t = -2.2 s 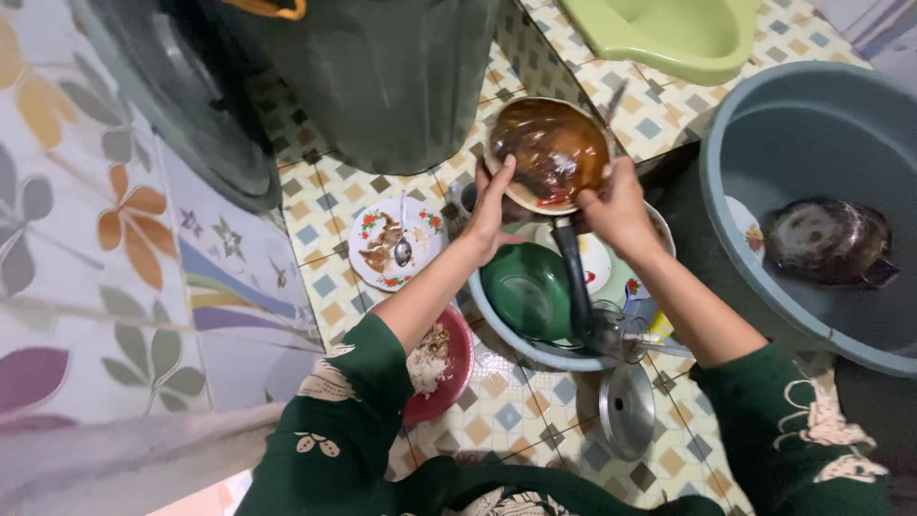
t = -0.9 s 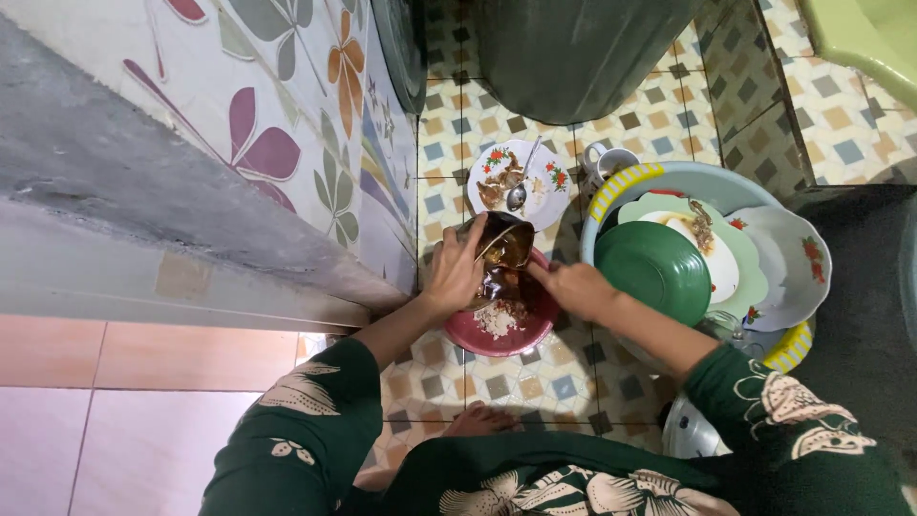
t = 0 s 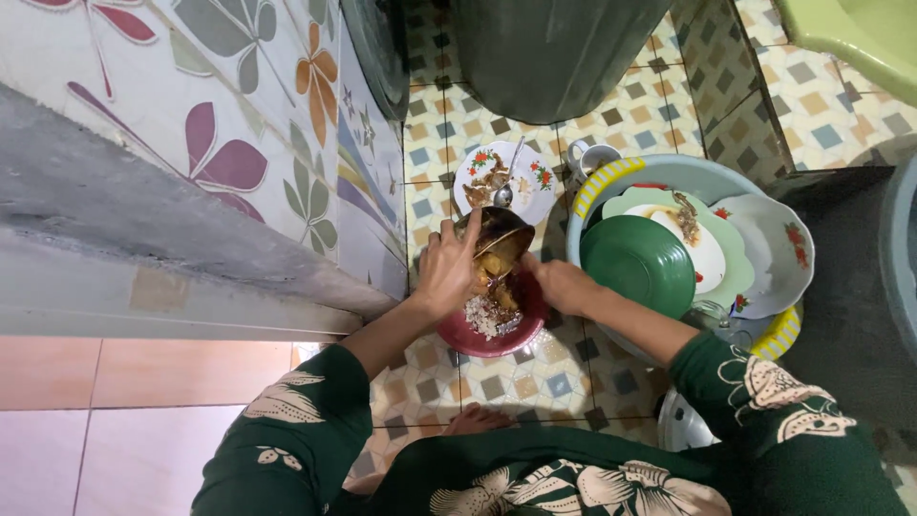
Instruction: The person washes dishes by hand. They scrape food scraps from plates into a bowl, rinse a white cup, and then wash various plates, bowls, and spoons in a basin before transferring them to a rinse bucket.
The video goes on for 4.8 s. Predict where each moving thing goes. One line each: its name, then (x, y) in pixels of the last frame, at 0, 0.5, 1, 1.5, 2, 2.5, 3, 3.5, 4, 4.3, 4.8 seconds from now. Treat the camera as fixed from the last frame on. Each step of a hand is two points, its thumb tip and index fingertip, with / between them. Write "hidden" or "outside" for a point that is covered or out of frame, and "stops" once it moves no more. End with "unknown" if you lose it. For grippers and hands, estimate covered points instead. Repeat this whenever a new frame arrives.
small saucepan with black handle: (497, 247) (501, 238) (506, 234) (505, 172) (628, 105) outside outside outside stops
metal spoon: hidden (528, 246) (528, 242) (528, 238) (663, 162) outside outside (881, 270) (819, 176) (711, 228) (737, 220)
white plate with green scalloped rim: (688, 254) (688, 254) (688, 254) (688, 254) (688, 254) (688, 254) (688, 254) (688, 254) (654, 264) (660, 261) (663, 240)
left hand: (459, 265)/(474, 207) (456, 258)/(485, 202) (464, 254)/(491, 197) (460, 182)/(446, 131) (598, 118)/(570, 118) outside/(912, 139) (890, 273)/(888, 248) (871, 223)/(892, 187) (621, 213)/(615, 200) (608, 220)/(603, 205) (608, 196)/(607, 185)
right hand: (547, 282)/(528, 258) (552, 274)/(535, 242) (553, 281)/(530, 247) (561, 258)/(558, 269) (680, 224)/(672, 234) outside outside (900, 302)/(889, 308) (833, 234)/(811, 241) (709, 282)/(731, 268) (726, 280)/(743, 263)

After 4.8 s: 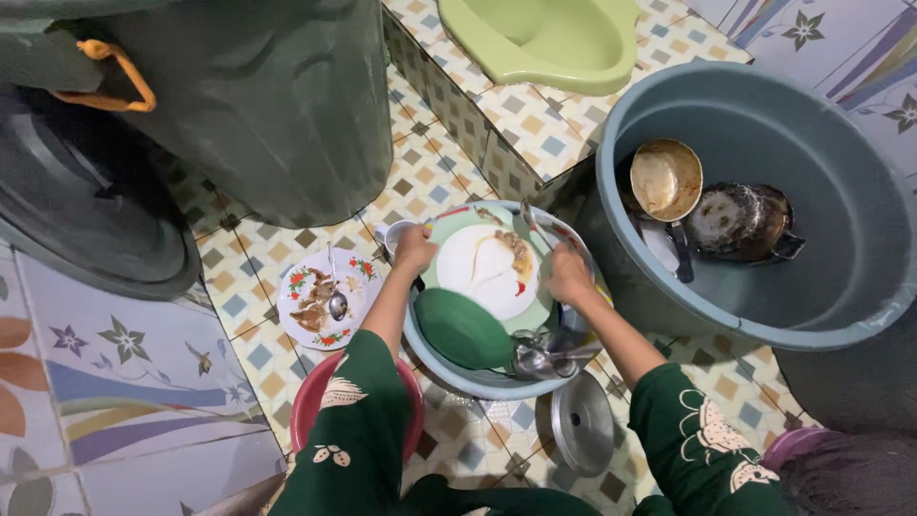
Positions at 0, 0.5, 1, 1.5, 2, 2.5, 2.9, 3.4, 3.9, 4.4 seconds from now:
metal spoon: (533, 224) (526, 164) (374, 306) (354, 329) (322, 356) (320, 356) (315, 363) hidden hidden hidden
white plastic rice paddle: (489, 262) (489, 262) (384, 288) (335, 331) (305, 356) (303, 352) (299, 358) (318, 379) (324, 400) (330, 382)
white plate with green scalloped rim: (484, 269) (462, 242) (397, 291) (361, 365) (325, 430) (314, 451) (297, 448) (273, 442) (272, 424) (262, 430)
left hand: (432, 246)/(428, 236) (393, 218)/(396, 214) (329, 318)/(320, 302) (282, 374)/(279, 353) (257, 433)/(248, 408) (263, 440)/(250, 409) (254, 445)/(238, 408) (242, 451)/(221, 409) (248, 445)/(225, 402) (233, 449)/(207, 406)
right hand: (551, 277)/(556, 256) (533, 230)/(549, 219) (393, 331)/(427, 303) (396, 330)/(399, 319) (382, 331)/(356, 324) (372, 317)/(345, 314) (369, 319)/(341, 318) (380, 334)/(361, 332) (377, 348)/(354, 351) (386, 328)/(358, 332)

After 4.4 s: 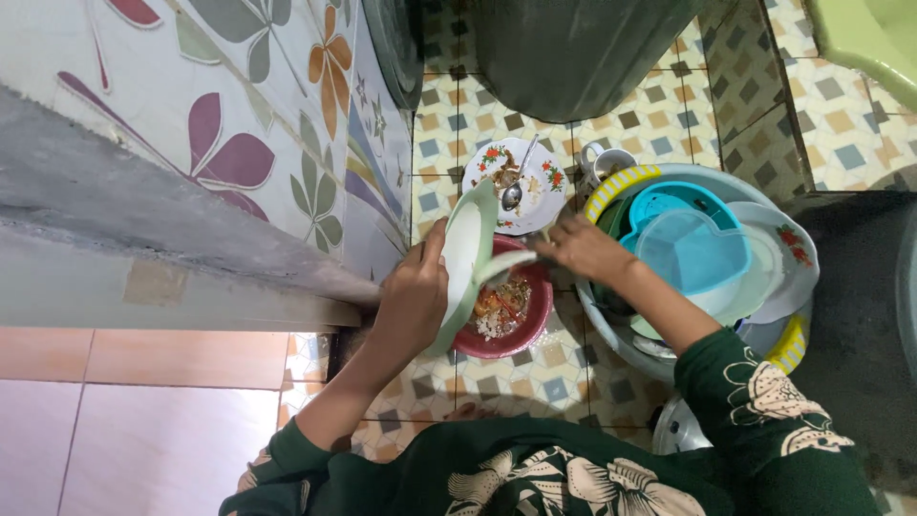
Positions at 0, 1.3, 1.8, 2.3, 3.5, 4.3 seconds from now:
metal spoon: hidden (901, 217) outside outside (764, 245) (800, 256)
white plastic rice paddle: (502, 264) (845, 232) outside outside (730, 258) (770, 271)
white plate with green scalloped rim: (464, 265) (833, 190) outside (904, 357) stops
turquoise divided food container: (685, 235) (685, 235) (685, 235) (685, 235) (671, 263) (664, 173)
left hand: (438, 265)/(440, 218) (738, 177)/(734, 133) outside outside (630, 221)/(634, 201) (619, 118)/(599, 123)
right hand: (561, 249)/(535, 239) outside/(910, 288) outside outside (738, 308)/(750, 301) (767, 316)/(768, 315)

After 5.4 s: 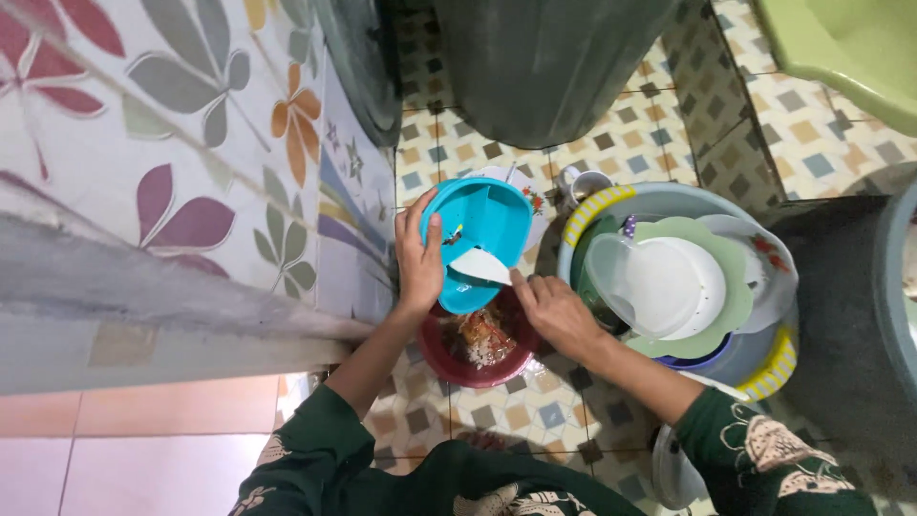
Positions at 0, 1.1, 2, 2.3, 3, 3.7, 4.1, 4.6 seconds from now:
white plastic rice paddle: (483, 267) (488, 267) (474, 303) (485, 302) (476, 305) (488, 309) (498, 313) (503, 318)
turquoise divided food container: (477, 241) (462, 279) (476, 273) (470, 262) (473, 275) (476, 258) (479, 265) (487, 276)
left hand: (434, 213)/(430, 189) (460, 271)/(468, 248) (454, 259)/(460, 236) (463, 264)/(469, 240) (456, 247)/(461, 228) (475, 259)/(477, 233) (502, 282)/(507, 253) (501, 301)/(503, 273)
right hand: (539, 305)/(518, 268) (544, 293)/(517, 263) (531, 324)/(501, 298) (543, 328)/(521, 300) (535, 332)/(504, 300) (548, 345)/(520, 308) (533, 331)/(504, 302) (539, 338)/(511, 307)

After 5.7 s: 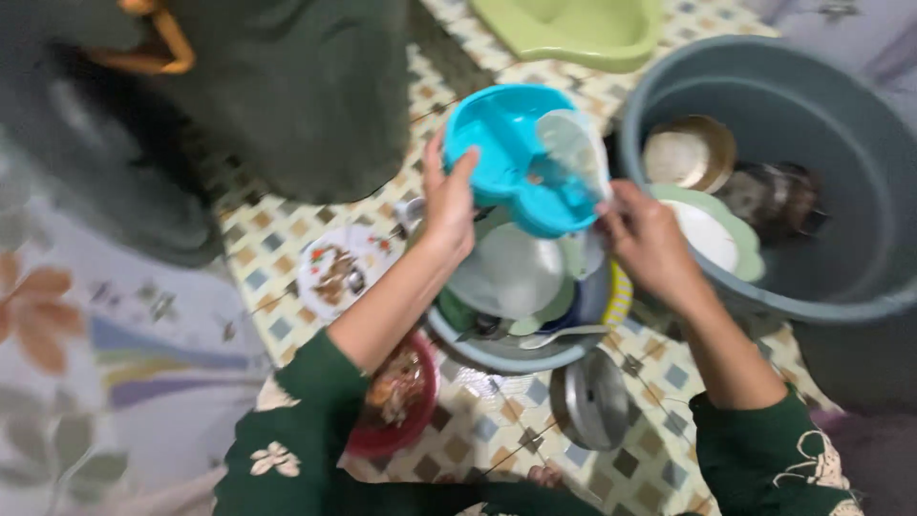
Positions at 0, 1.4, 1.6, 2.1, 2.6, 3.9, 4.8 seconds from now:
metal spoon: (576, 158) (552, 257) (528, 274) (543, 229) (785, 166) (560, 231) (568, 171)
white plastic rice paddle: (576, 152) (565, 256) (545, 297) (563, 222) (804, 186) (561, 238) (581, 169)
turquoise divided food container: (519, 155) (689, 186) stops
translucent plastic lid: (504, 269) (501, 278) (496, 278) (520, 262) (725, 179) (701, 218) (701, 218)
white plate with green scalloped rim: (523, 272) (523, 272) (523, 272) (523, 272) (523, 272) (520, 279) (552, 227)
left hand: (472, 154)/(448, 130) (475, 256)/(467, 240) (469, 256)/(464, 241) (487, 227)/(486, 236) (549, 165)/(561, 166) (505, 236)/(518, 205) (508, 184)/(503, 164)
right hand: (599, 209)/(600, 196) (581, 283)/(572, 296) (556, 297)/(545, 308) (568, 262)/(560, 265) (766, 204)/(753, 207) (574, 277)/(578, 276) (602, 235)/(595, 217)

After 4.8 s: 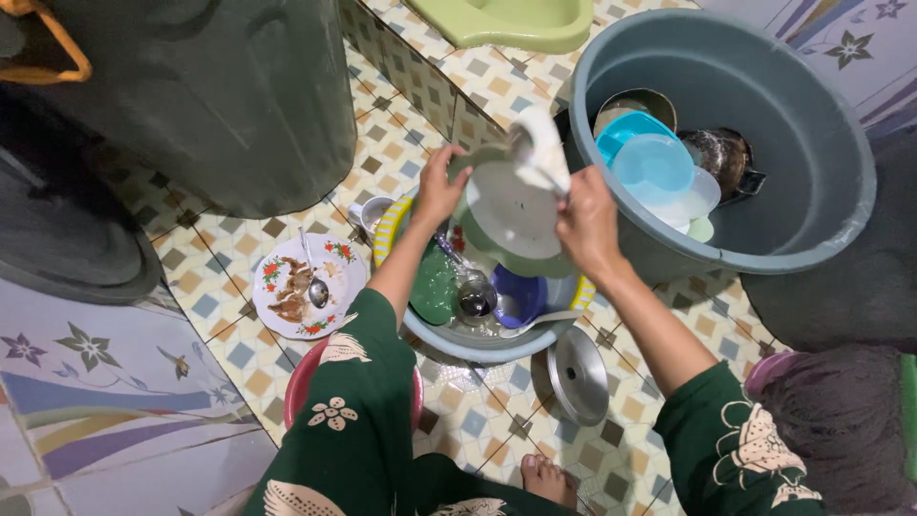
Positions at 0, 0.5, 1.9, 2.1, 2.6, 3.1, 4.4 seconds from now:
metal spoon: (529, 152) (830, 127) (541, 217) (542, 200) (573, 132) (805, 68) (512, 189)
white plastic rice paddle: (542, 149) (821, 138) (540, 229) (537, 214) (563, 142) (795, 80) (511, 204)
white plate with green scalloped rim: (519, 211) (668, 116) (644, 141) stops
white deep plate with red flowers: (480, 244) (480, 244) (499, 230) (499, 228) (507, 201) (651, 96) (649, 127)
left hand: (468, 172)/(461, 152) (468, 130)/(462, 116) (467, 219)/(463, 199) (465, 205)/(469, 192) (468, 164)/(480, 150) (488, 114)/(464, 73) (430, 238)/(433, 232)
right hand: (570, 213)/(561, 195) (744, 168)/(764, 168) (545, 259)/(557, 273) (538, 254)/(558, 248) (544, 192)/(563, 181) (711, 127)/(731, 130) (521, 252)/(542, 250)

